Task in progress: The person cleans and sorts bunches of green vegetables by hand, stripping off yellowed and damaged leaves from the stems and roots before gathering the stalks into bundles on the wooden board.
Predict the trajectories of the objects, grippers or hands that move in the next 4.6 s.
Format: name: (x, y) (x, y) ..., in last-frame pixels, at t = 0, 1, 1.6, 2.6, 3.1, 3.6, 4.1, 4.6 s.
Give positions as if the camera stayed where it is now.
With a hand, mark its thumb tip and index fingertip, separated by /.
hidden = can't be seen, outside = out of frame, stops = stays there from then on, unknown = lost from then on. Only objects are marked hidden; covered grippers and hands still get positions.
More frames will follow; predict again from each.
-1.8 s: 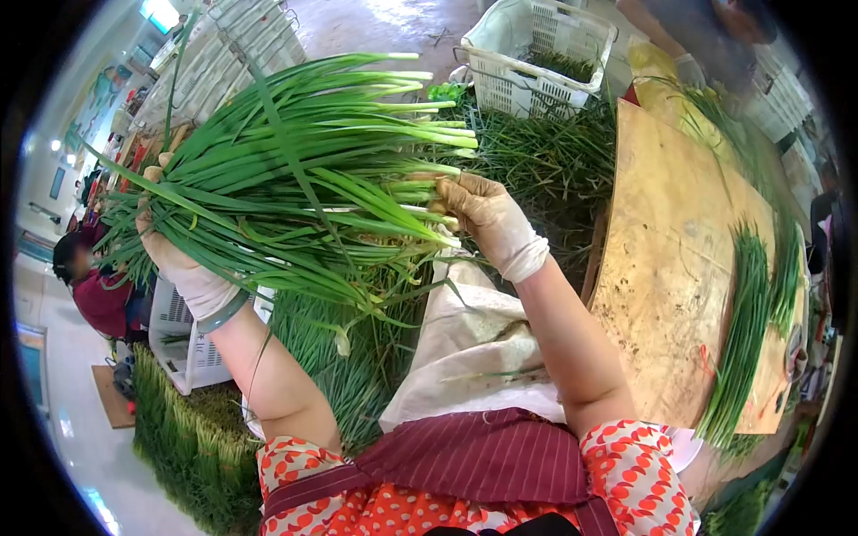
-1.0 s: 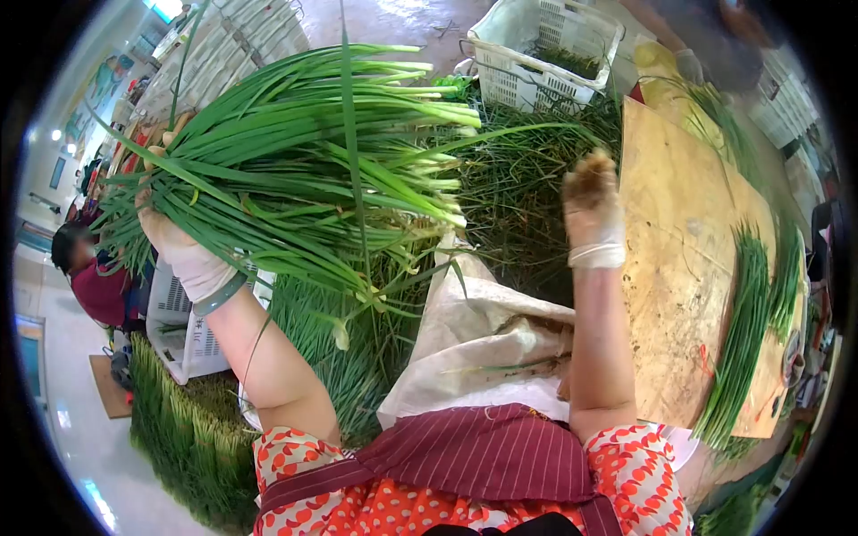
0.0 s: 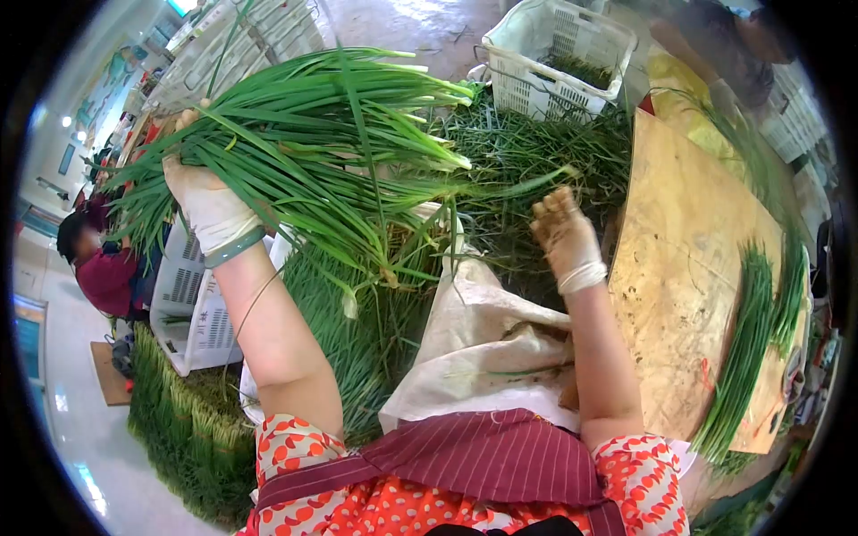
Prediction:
bunch of green garlic chives: (292, 147) (316, 151) (331, 160) (326, 169) (328, 162) (331, 147) (303, 120) (323, 80)
left hand: (179, 132)/(195, 111) (196, 140)/(211, 111) (207, 149)/(213, 127) (201, 159)/(221, 132) (211, 145)/(220, 128) (227, 107)/(243, 90) (199, 83)/(219, 75) (259, 71)/(255, 63)
right hand: (567, 192)/(551, 192) (582, 177)/(569, 192) (437, 191)/(425, 175) (472, 180)/(459, 178) (431, 270)/(421, 237) (514, 250)/(509, 271) (630, 224)/(620, 219) (394, 226)/(427, 168)

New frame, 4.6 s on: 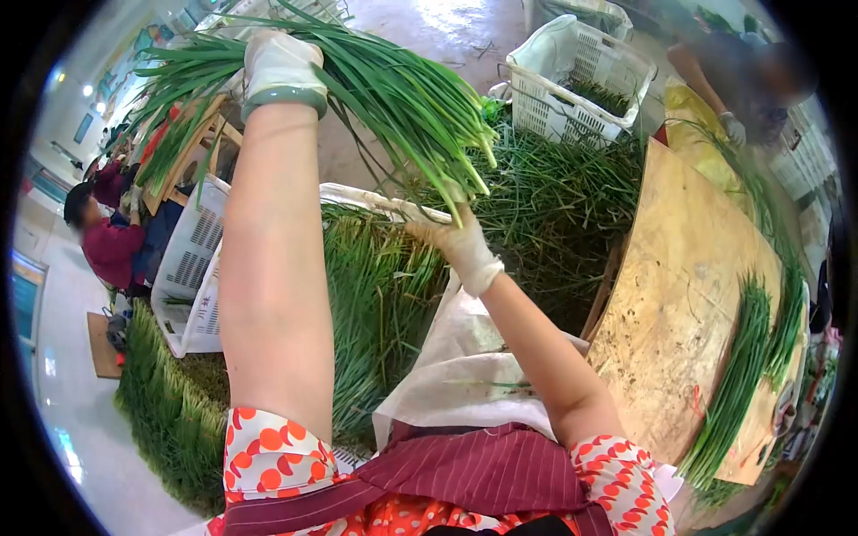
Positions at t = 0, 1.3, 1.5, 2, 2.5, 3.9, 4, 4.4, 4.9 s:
bunch of green garlic chives: (355, 83) (343, 210) (339, 250) (340, 276) (339, 255) (277, 347) (278, 348) (271, 345) (260, 339)
left hand: (295, 66)/(292, 58) (268, 205)/(257, 188) (255, 233)/(253, 226) (252, 258)/(260, 248) (258, 237)/(261, 224) (173, 312)/(189, 301) (174, 312)/(195, 301) (163, 314)/(178, 287) (158, 314)/(171, 289)
right hand: (408, 231)/(445, 178) (573, 150)/(573, 146) (563, 217)/(564, 221) (589, 273)/(587, 279) (520, 146)/(523, 150) (565, 266)/(565, 216) (471, 317)/(449, 266) (449, 271)/(446, 260) (577, 240)/(566, 226)

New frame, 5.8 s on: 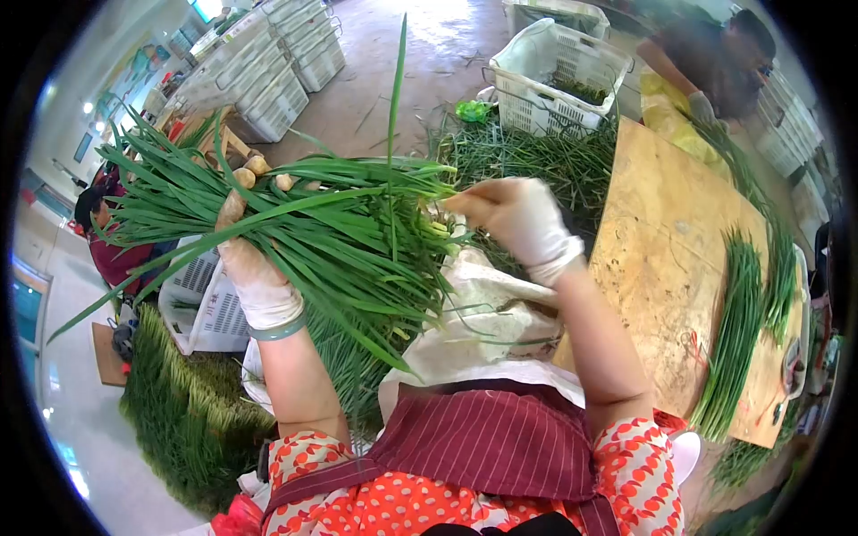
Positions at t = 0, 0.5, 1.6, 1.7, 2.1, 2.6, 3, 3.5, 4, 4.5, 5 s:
bunch of green garlic chives: (302, 228) (308, 220) (406, 123) (404, 132) (363, 164) (359, 182) (358, 194) (354, 202) (357, 199) (354, 212) (363, 211)
left hand: (236, 195)/(250, 179) (243, 189)/(261, 169) (387, 54)/(407, 31) (379, 56)/(395, 39) (240, 145)/(255, 134) (253, 202)/(267, 187) (258, 218)/(270, 207) (257, 228)/(268, 215) (261, 231)/(274, 216) (259, 232)/(274, 216) (264, 229)/(277, 210)
right hand: (457, 203)/(468, 204) (496, 164)/(487, 196) (426, 158)/(414, 128) (425, 169)/(415, 142) (584, 168)/(574, 159) (497, 217)/(480, 205) (453, 260)/(447, 252) (487, 259)/(479, 259) (412, 233)/(413, 229) (493, 206)/(495, 176) (513, 172)/(505, 161)

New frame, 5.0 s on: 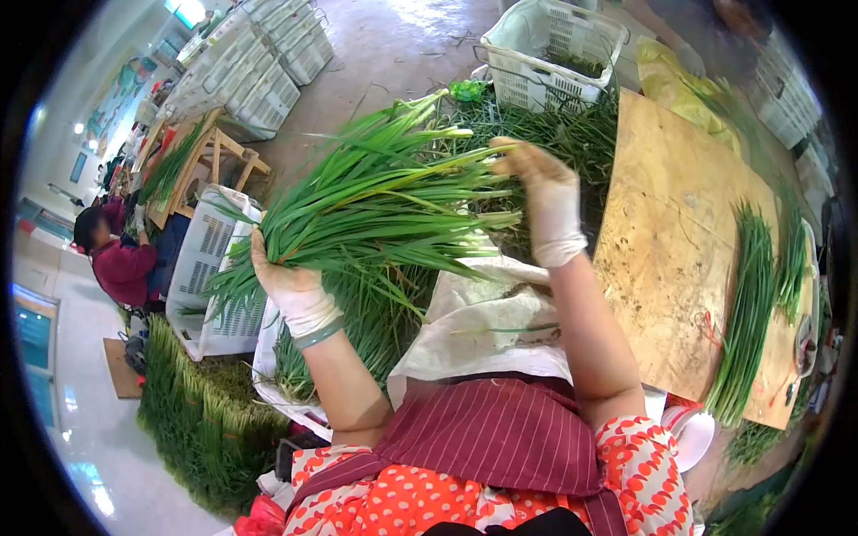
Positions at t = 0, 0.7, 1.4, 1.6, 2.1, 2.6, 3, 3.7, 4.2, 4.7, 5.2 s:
bunch of green garlic chives: (355, 204) (351, 211) (354, 213) (353, 213) (348, 212) (344, 220) (350, 215) (348, 225) (343, 229) stops
left hand: (254, 233)/(266, 212) (258, 233)/(270, 212) (254, 244)/(267, 226) (254, 242)/(269, 221) (248, 242)/(261, 219) (244, 252)/(254, 228) (251, 250)/(262, 226) (247, 259)/(255, 235) (243, 258)/(252, 235) (253, 249)/(257, 233) (247, 255)/(253, 239)
right hand: (510, 152)/(500, 141) (429, 200)/(428, 189) (595, 148)/(599, 144) (485, 220)/(496, 217) (427, 221)/(414, 227) (553, 193)/(555, 178) (443, 201)/(434, 216) (608, 160)/(604, 156) (453, 201)/(450, 188) (526, 207)/(524, 207) (487, 200)/(483, 197)

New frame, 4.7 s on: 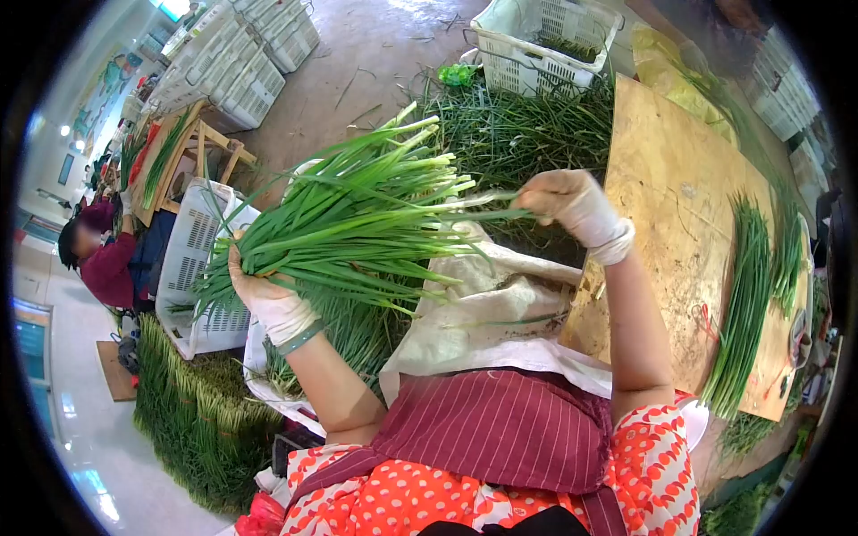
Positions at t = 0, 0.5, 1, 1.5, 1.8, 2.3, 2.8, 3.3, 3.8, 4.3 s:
bunch of green garlic chives: (332, 221) (329, 225) (317, 232) (327, 226) (324, 227) (331, 225) (330, 228) (320, 234) (332, 233) (329, 233)
left hand: (234, 248)/(238, 230) (229, 254)/(234, 237) (222, 266)/(226, 247) (228, 259)/(228, 242) (225, 259)/(225, 244) (225, 254)/(227, 237) (220, 258)/(227, 238) (214, 270)/(222, 249) (218, 261)/(224, 241) (221, 265)/(229, 244)
right hand: (522, 198)/(520, 198) (480, 190)/(475, 187) (545, 156)/(543, 150) (465, 163)/(459, 166) (604, 136)/(605, 132) (459, 143)/(455, 135) (471, 183)/(467, 190) (560, 133)/(573, 113) (458, 137)/(452, 147) (499, 97)/(489, 114)

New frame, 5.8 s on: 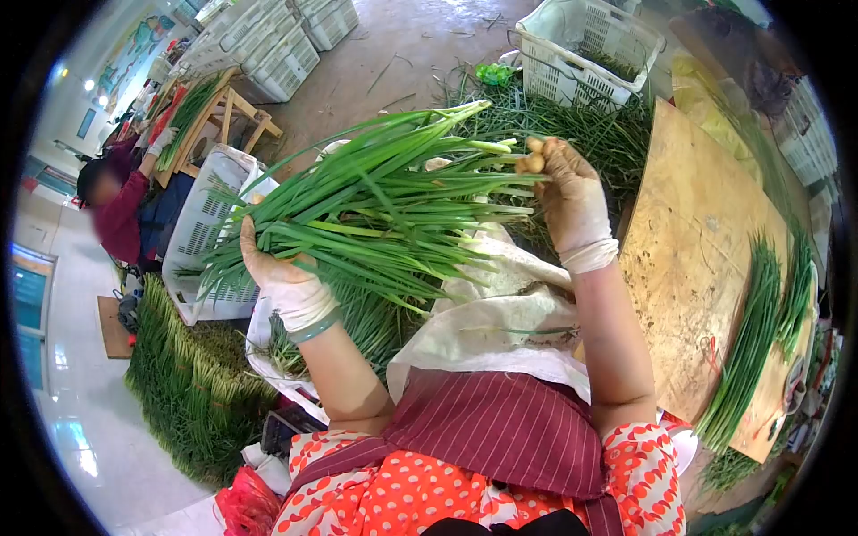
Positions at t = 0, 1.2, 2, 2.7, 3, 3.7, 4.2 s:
bunch of green garlic chives: (351, 204) (356, 122) (361, 95) (357, 82) (372, 77) (390, 91) (401, 110)
left hand: (245, 221)/(257, 197) (231, 138)/(254, 114) (226, 83)/(256, 58) (217, 83)/(248, 59) (225, 79)/(248, 56) (263, 65)/(286, 45) (286, 86)/(307, 70)
right hand: (550, 142)/(531, 143) (493, 252)/(490, 233) (454, 252)/(437, 276) (601, 224)/(606, 202) (478, 215)/(478, 195) (509, 208)/(514, 199) (768, 112)/(740, 82)

